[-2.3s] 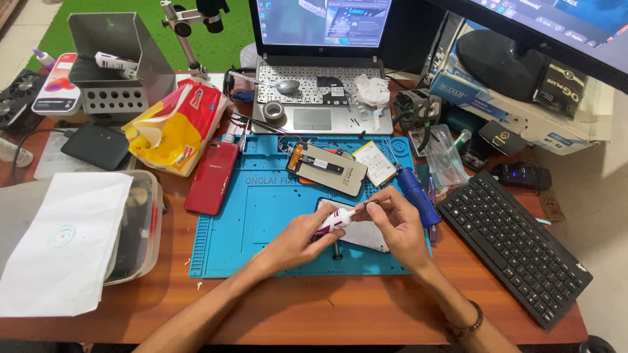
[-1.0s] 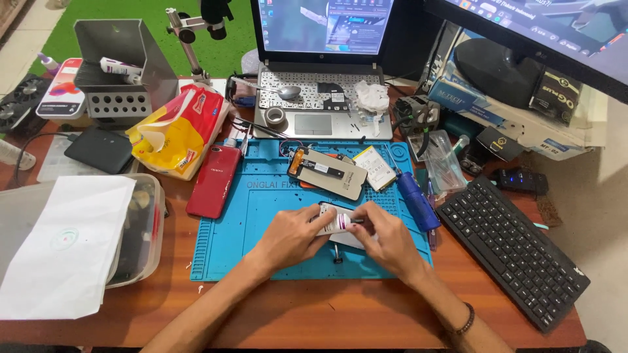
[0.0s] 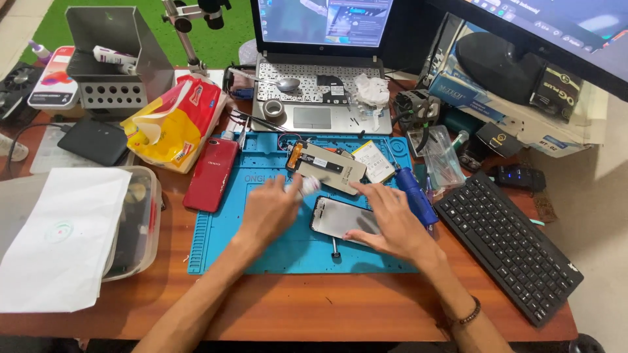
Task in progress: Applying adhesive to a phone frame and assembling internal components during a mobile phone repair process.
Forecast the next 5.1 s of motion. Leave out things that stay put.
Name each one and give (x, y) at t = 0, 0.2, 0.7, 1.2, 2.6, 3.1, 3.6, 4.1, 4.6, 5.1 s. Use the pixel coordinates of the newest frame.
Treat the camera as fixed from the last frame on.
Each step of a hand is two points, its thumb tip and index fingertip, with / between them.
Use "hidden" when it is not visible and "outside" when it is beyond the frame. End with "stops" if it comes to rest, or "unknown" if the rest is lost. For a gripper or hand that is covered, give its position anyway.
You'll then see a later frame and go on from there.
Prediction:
white and purple glue tube: (305, 186) (268, 167) (263, 177) (229, 186) stops
phone frame with metal plate: (348, 221) (349, 221) (349, 221) (351, 222) (299, 190) (295, 182) (288, 176) (288, 174) (280, 167) (272, 162)
phone display panel: (329, 168) (329, 168) (329, 168) (329, 168) (346, 173) (341, 172) (340, 171) (337, 176) (360, 195) (351, 201)
left hand: (299, 199)/(300, 178) (268, 179)/(259, 163) (266, 191)/(252, 166) (289, 186)/(277, 158) (288, 162)/(318, 176) (277, 162)/(308, 168) (268, 156)/(301, 162) (268, 156)/(301, 161) (258, 153)/(289, 150) (245, 148)/(277, 136)
right hand: (343, 233)/(350, 185) (343, 247)/(349, 184) (357, 264)/(353, 194) (365, 254)/(351, 196) (337, 195)/(347, 156) (342, 191)/(351, 156) (349, 196)/(355, 167) (345, 198)/(349, 169) (357, 217)/(385, 170) (344, 232)/(349, 175)

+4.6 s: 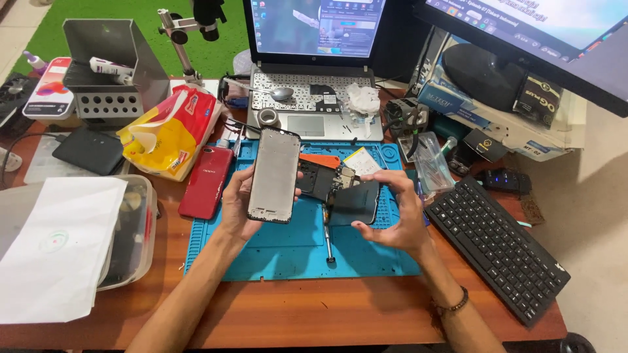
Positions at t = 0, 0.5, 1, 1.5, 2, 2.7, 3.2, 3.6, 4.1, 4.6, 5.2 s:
phone frame with metal plate: (275, 176) (267, 170) (277, 174) (279, 173) (299, 187) (314, 197) (309, 202) (302, 201) (297, 197) (305, 198) (307, 189)
phone display panel: (353, 201) (345, 207) (357, 178) (333, 194) (343, 188) (333, 194) (327, 193) (319, 193) (322, 191) (338, 183) (334, 183)
left hand: (254, 162)/(283, 158) (241, 158)/(271, 145) (266, 186)/(262, 146) (271, 192)/(265, 153) (294, 203)/(280, 157) (308, 209)/(286, 157) (300, 195)/(303, 183) (298, 201)/(295, 203) (298, 202)/(301, 184) (298, 206)/(306, 178) (306, 204)/(295, 168)
right hand: (351, 222)/(377, 176) (339, 237)/(342, 182) (345, 219)/(364, 169) (337, 229)/(360, 166) (338, 213)/(355, 166) (324, 225)/(350, 176) (320, 223)/(342, 179) (313, 235)/(336, 186) (314, 237)/(341, 187) (327, 219)/(353, 177) (326, 216)/(348, 175)

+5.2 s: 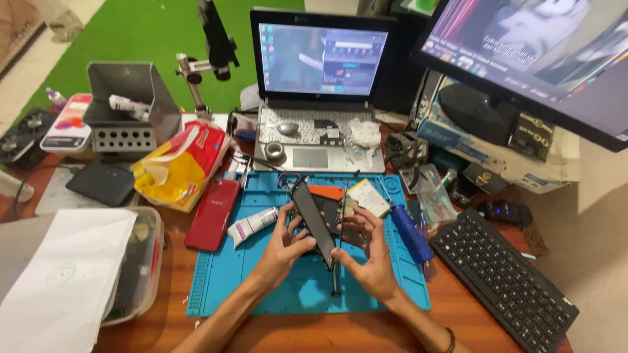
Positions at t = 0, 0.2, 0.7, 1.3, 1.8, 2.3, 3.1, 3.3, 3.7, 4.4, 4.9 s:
phone frame with metal plate: (315, 223) (314, 224) (316, 226) (318, 226) (320, 223) (301, 222) (297, 217) (296, 223) (310, 232) (318, 250) (323, 258)
phone display panel: (341, 218) (352, 215) (342, 225) (339, 226) (328, 225) (302, 215) hidden hidden hidden hidden hidden
phone motherboard: (351, 207) (351, 207) (351, 207) (351, 207) (351, 207) (351, 207) (351, 207) (350, 214) (351, 217) (354, 215) (335, 229)
left hand: (314, 238)/(303, 201) (319, 243)/(306, 204) (321, 245)/(309, 205) (324, 250)/(314, 206) (330, 256)/(321, 211) (306, 229)/(304, 203) (292, 214)/(280, 209) (293, 219)/(285, 208) (309, 230)/(299, 208) (319, 239)/(311, 213) (330, 244)/(317, 212)
right hand: (334, 251)/(355, 209) (339, 248)/(363, 208) (332, 254)/(356, 213) (330, 254)/(351, 213) (321, 260)/(329, 225) (320, 263)/(316, 231) (342, 236)/(334, 225) (354, 223)/(356, 202) (351, 221)/(360, 205) (363, 221)/(367, 212) (349, 233)/(346, 225)

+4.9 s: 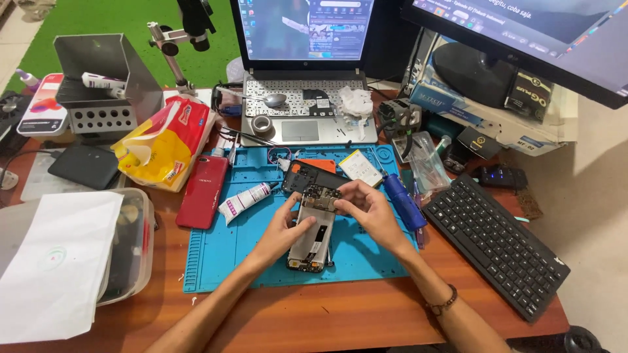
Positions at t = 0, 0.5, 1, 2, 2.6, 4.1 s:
left hand: (319, 215)/(306, 183) (308, 204)/(297, 190) (308, 204)/(299, 190) (307, 203)/(298, 193) (306, 203)/(298, 192) (315, 205)/(315, 186)
right hand: (338, 203)/(335, 194) (329, 213)/(332, 186) (332, 213)/(333, 186) (330, 214)/(330, 186) (330, 213)/(331, 187) (333, 205)/(333, 186)

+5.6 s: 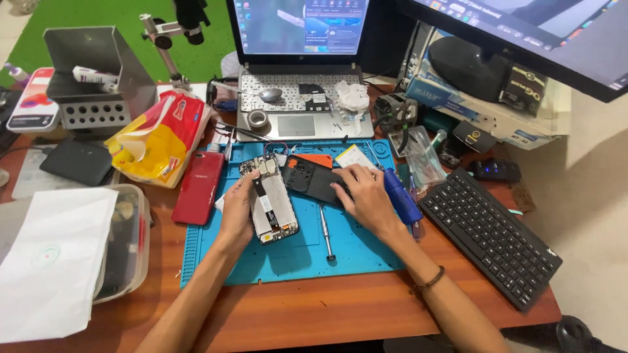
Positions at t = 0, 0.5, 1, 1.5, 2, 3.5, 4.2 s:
phone frame with metal plate: (270, 200) (285, 202) (283, 195) (285, 190) (292, 188) (262, 167) (277, 175)
phone motherboard: (260, 168) (281, 171) (287, 165) (283, 161) (289, 158) (252, 138) (272, 145)
white and yellow phone battery: (354, 159) (351, 159) (354, 164) (363, 147) (317, 177) (263, 171) (278, 181)
left hand: (261, 171)/(265, 176) (286, 185)/(287, 181) (290, 197)/(281, 171) (290, 198)/(275, 175) (298, 205)/(283, 167) (258, 177)/(244, 152) (273, 189)/(261, 158)
right hand: (334, 185)/(333, 173) (358, 168)/(359, 162) (349, 165)/(356, 144) (365, 160)/(371, 137) (324, 179)/(329, 165) (350, 190)/(345, 182) (335, 197)/(338, 177)

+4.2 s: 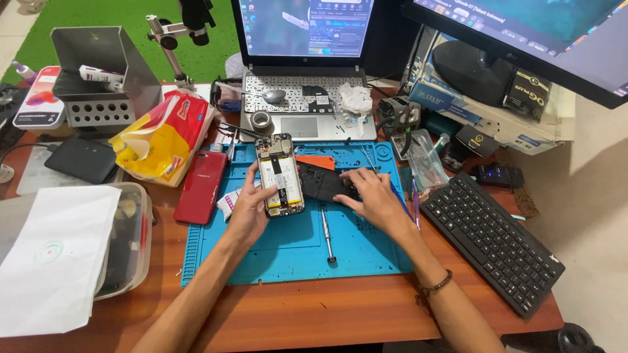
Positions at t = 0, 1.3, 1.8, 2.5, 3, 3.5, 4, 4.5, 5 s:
phone frame with metal plate: (280, 176) (292, 182) (290, 183) (294, 185) (295, 183) (297, 184) (301, 179) (301, 177) (307, 182)
phone motherboard: (275, 146) (288, 154) (286, 155) (291, 157) (292, 156) (296, 159) (302, 152) (304, 147) (312, 156)
white and yellow phone battery: (281, 181) (293, 188) (292, 188) (294, 189) (295, 187) (297, 188) (300, 182) (300, 180) (305, 185)
small black speaker module: (348, 185) (322, 203) (293, 215) (294, 218) (297, 212) (296, 215) (301, 208) stops
left hand: (275, 189)/(264, 159) (283, 206)/(278, 163) (279, 214)/(279, 162) (285, 216)/(282, 165) (283, 217)/(282, 169) (280, 216)/(283, 174) (297, 207)/(288, 163) (296, 209)/(291, 181) (300, 209)/(298, 188)
right hand: (337, 199)/(341, 179) (327, 203)/(328, 200) (316, 219)/(307, 217) (313, 219)/(300, 218) (319, 213)/(308, 212) (318, 215)/(310, 217) (322, 214)/(309, 212) stops

